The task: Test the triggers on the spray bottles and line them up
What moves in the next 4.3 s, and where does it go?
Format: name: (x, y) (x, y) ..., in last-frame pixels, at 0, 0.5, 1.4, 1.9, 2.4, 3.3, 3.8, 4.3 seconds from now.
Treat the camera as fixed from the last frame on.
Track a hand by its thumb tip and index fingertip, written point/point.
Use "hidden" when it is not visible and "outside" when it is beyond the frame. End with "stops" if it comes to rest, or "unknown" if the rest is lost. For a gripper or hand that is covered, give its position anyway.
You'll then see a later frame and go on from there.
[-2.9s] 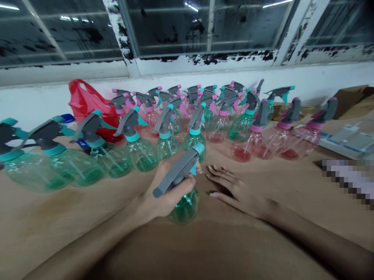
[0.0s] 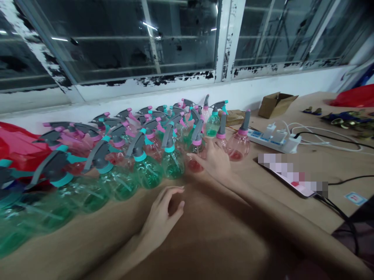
pink spray bottle with grey head: (196, 150) (199, 168) (124, 239) (113, 246) (111, 248) (115, 243) stops
left hand: (179, 202)/(184, 193) (184, 191)/(183, 179) (124, 216)/(132, 195) (121, 221)/(133, 202) (123, 218)/(129, 211) (124, 216)/(135, 198) (125, 216)/(134, 197) (123, 219)/(127, 216)
right hand: (192, 153)/(203, 140) (192, 174)/(203, 160) outside/(134, 217) (173, 230)/(167, 205) (175, 232)/(168, 204) (177, 229)/(169, 205) unknown

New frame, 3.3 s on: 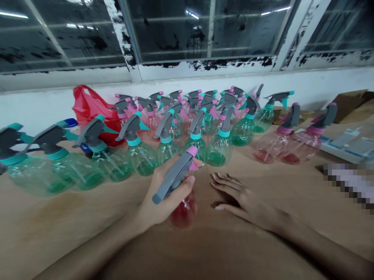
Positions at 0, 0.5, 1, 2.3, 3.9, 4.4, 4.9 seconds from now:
left hand: (192, 177)/(201, 164) (192, 177)/(198, 163) (189, 180)/(193, 178) stops

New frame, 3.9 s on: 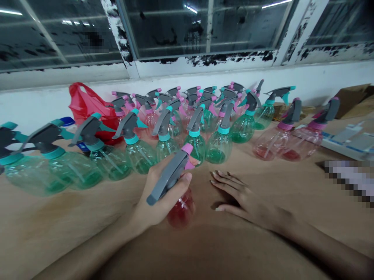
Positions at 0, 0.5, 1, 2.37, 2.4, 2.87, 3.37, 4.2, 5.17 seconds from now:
left hand: (188, 174)/(187, 177) (186, 174)/(188, 176) (187, 175)/(189, 176) (188, 175)/(190, 175) (187, 175)/(189, 175) (188, 175)/(193, 171) (188, 175)/(192, 172) (188, 175)/(191, 174) unknown

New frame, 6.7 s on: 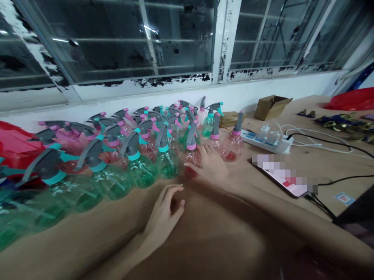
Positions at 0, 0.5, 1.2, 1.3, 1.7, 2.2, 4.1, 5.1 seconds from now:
pink spray bottle with grey head: (214, 142) (214, 142) (214, 142) (212, 143) (216, 151) (166, 207) (76, 257) (76, 258)
left hand: (179, 201)/(184, 191) (180, 203)/(185, 193) (180, 199)/(183, 191) (180, 199)/(184, 192) (181, 201)/(185, 194) (166, 204)/(160, 174) (83, 231)/(82, 230) (84, 237)/(84, 231)
right hand: (187, 163)/(195, 148) (186, 159)/(194, 142) (210, 145)/(217, 134) (210, 145)/(216, 134) (214, 154)/(220, 145) (153, 224)/(171, 193) (157, 232)/(151, 207) (158, 231)/(151, 207)

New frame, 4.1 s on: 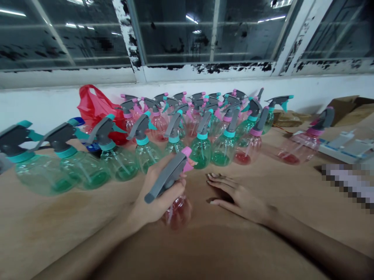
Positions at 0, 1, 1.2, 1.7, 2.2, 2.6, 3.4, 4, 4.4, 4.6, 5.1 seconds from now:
left hand: (181, 180)/(182, 178) (182, 185)/(186, 179) (181, 186)/(188, 177) (182, 188)/(196, 169) (183, 185)/(189, 180) (188, 179)/(192, 172) (189, 178)/(194, 168) (189, 179)/(194, 167) (188, 181)/(194, 168) (184, 185)/(193, 176) (184, 187)/(196, 171)

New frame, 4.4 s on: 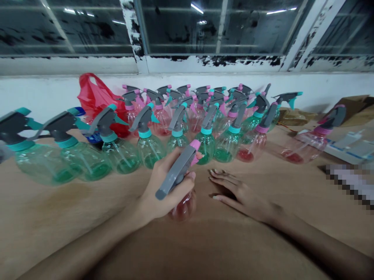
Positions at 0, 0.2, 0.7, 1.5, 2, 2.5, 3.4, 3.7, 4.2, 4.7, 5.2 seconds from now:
left hand: (192, 175)/(198, 163) (188, 179)/(197, 170) (187, 181)/(200, 165) (189, 182)/(201, 165) (188, 181)/(201, 164) (186, 183)/(200, 166) (192, 177)/(199, 168) (192, 178)/(200, 164) (192, 180)/(198, 171) (190, 185)/(198, 177) (194, 180)/(203, 166)

